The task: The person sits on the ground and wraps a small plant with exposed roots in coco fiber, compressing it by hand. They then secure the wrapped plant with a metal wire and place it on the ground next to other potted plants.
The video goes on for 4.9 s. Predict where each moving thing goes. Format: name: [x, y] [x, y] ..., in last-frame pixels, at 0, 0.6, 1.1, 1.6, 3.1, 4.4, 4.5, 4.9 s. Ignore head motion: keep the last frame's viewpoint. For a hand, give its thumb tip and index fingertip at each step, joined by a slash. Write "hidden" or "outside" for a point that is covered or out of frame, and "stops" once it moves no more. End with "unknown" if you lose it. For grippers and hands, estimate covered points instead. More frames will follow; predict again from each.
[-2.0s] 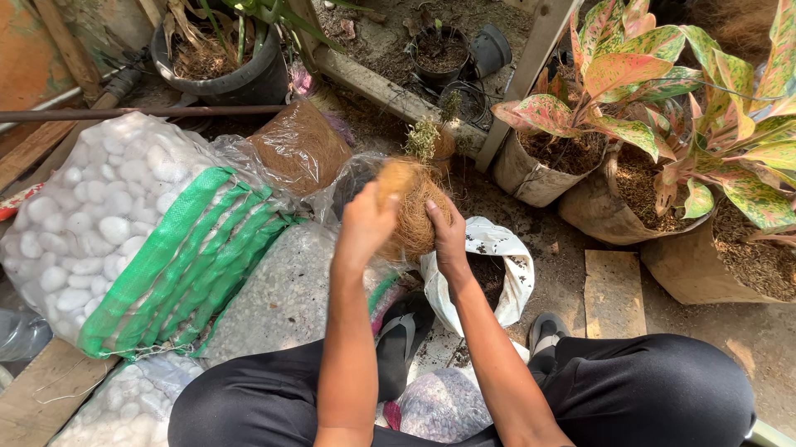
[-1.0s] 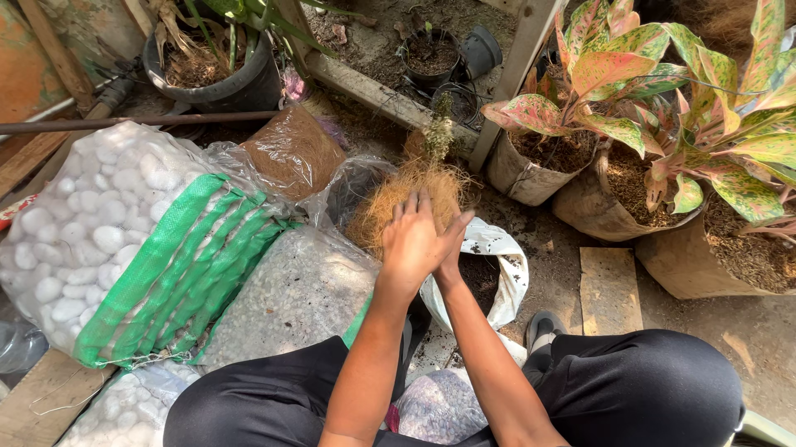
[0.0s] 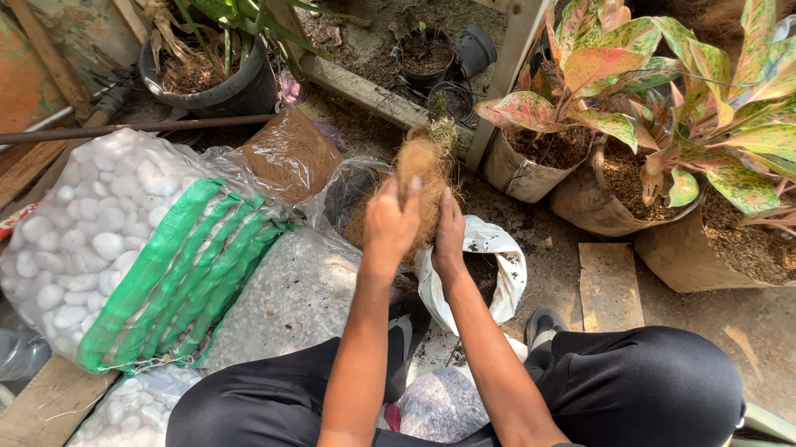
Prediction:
small plant with coco fiber root ball: [422, 192] [425, 194] [429, 191] [431, 196] [388, 192] [384, 154] [382, 157] [380, 161]
left hand: [412, 186]/[406, 186] [453, 193]/[426, 169] [437, 193]/[428, 172] [418, 190]/[412, 164] [293, 151]/[310, 142] [336, 124]/[353, 114] [330, 128]/[351, 117] [331, 136]/[349, 126]
right hand: [449, 196]/[436, 189] [455, 197]/[427, 187] [449, 199]/[438, 188] [446, 198]/[429, 186] [417, 173]/[397, 165] [403, 142]/[385, 139] [402, 142]/[385, 141] [404, 149]/[384, 149]

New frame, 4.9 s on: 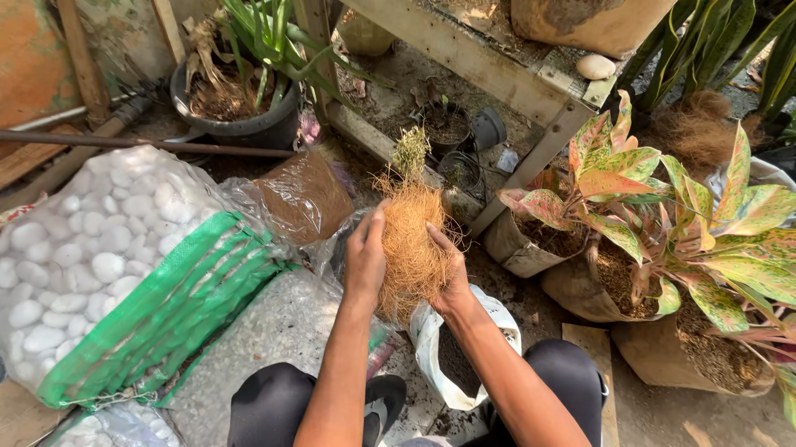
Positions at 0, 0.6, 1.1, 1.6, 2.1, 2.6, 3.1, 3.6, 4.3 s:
small plant with coco fiber root ball: [412, 236] [406, 235] [402, 229] [403, 230] [377, 215] [384, 213] [391, 215] [393, 221] [413, 227]
left hand: [376, 211]/[389, 199] [364, 213]/[384, 203] [366, 211]/[372, 199] [400, 227]/[383, 195] [383, 214]/[339, 186] [406, 230]/[360, 194] [411, 231]/[371, 194] [410, 235]/[380, 196] [429, 243]/[399, 207]
right hand: [434, 228]/[413, 222] [432, 227]/[407, 221] [425, 219]/[404, 216] [432, 212]/[405, 211] [481, 199]/[462, 182] [412, 237]/[400, 191] [422, 210]/[400, 187] [435, 199]/[399, 189] [438, 213]/[407, 207]

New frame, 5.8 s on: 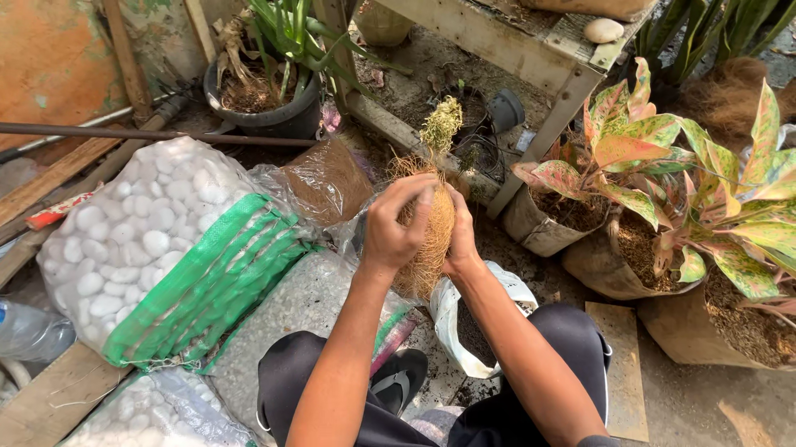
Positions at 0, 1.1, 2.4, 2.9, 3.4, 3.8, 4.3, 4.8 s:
small plant with coco fiber root ball: [429, 211] [419, 220] [432, 208] [422, 219] [424, 218] [435, 209] [441, 199] [423, 212]
left hand: [427, 191]/[434, 182] [407, 180]/[408, 171] [447, 213]/[429, 169] [406, 183]/[377, 149] [403, 190]/[413, 178] [418, 189]/[419, 166] [385, 223]/[401, 231] [375, 204]/[415, 199]
right hand: [453, 185]/[427, 184] [435, 196]/[417, 191] [448, 195]/[444, 176] [442, 189]/[422, 186] [442, 190]/[430, 184] [459, 186]/[437, 180] [483, 198]/[461, 186] [462, 201]/[441, 189]

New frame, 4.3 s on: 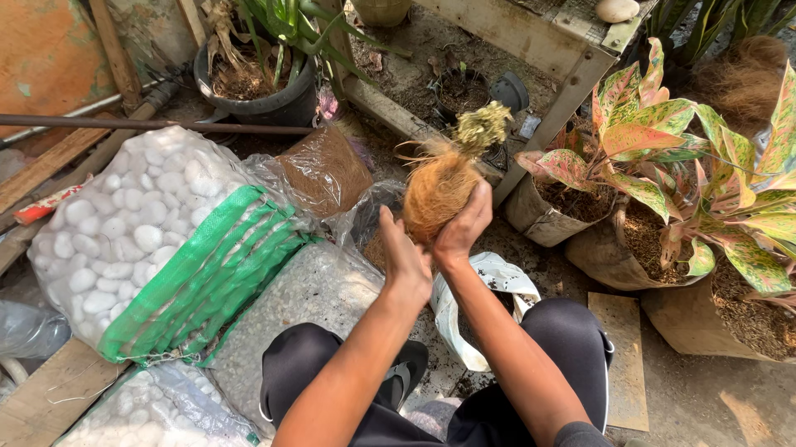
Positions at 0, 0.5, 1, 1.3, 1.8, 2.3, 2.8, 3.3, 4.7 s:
small plant with coco fiber root ball: [442, 189] [423, 201] [412, 197] [409, 187] [410, 187] [436, 190] [437, 188] [414, 216] [433, 219]
left hand: [384, 214]/[401, 221] [373, 194]/[415, 188] [385, 190]/[414, 182] [371, 181]/[405, 165] [362, 189]/[389, 169] [393, 185]/[384, 175] [392, 186]/[386, 163] [366, 150]/[382, 136] [403, 190]/[421, 189]
right hand: [486, 187]/[462, 174] [463, 190]/[442, 178] [446, 181]/[416, 180] [465, 167]/[429, 157] [478, 182]/[432, 165] [459, 175]/[428, 173] [473, 175]/[437, 166] [436, 186]/[408, 193] [449, 186]/[423, 194]

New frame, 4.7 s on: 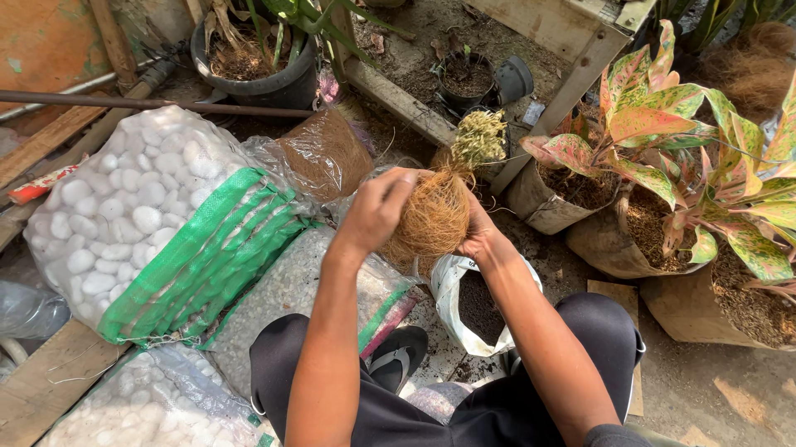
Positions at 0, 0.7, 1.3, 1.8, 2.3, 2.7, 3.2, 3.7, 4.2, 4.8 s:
small plant with coco fiber root ball: [437, 206] [431, 184] [441, 163] [444, 167] [440, 167] [446, 167] [451, 164] stops
left hand: [408, 175]/[425, 175] [400, 168]/[416, 165] [381, 176]/[377, 177] [429, 268]/[432, 249] [421, 260]/[422, 255] [394, 224]/[397, 220] [390, 221]/[382, 215] [365, 210]/[364, 209] [400, 245]/[385, 239] [372, 213]/[374, 214]
right hand: [452, 173]/[426, 181] [475, 162]/[429, 174] [465, 156]/[449, 165] [466, 156]/[444, 161] [460, 158]/[450, 167] [465, 154]/[450, 160] [471, 151]/[455, 155] stops

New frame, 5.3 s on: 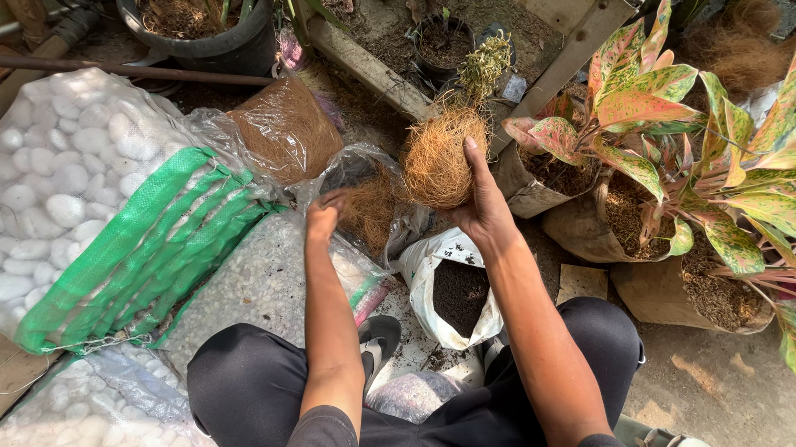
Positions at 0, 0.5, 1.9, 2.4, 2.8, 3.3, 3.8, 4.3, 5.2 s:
left hand: [343, 203]/[342, 190] [388, 239]/[379, 222] [381, 231]/[375, 217] [367, 211]/[360, 212] [369, 201]/[366, 201] [361, 208]/[356, 211] [383, 205]/[377, 200] [399, 208]/[378, 191] [353, 167]/[343, 169]

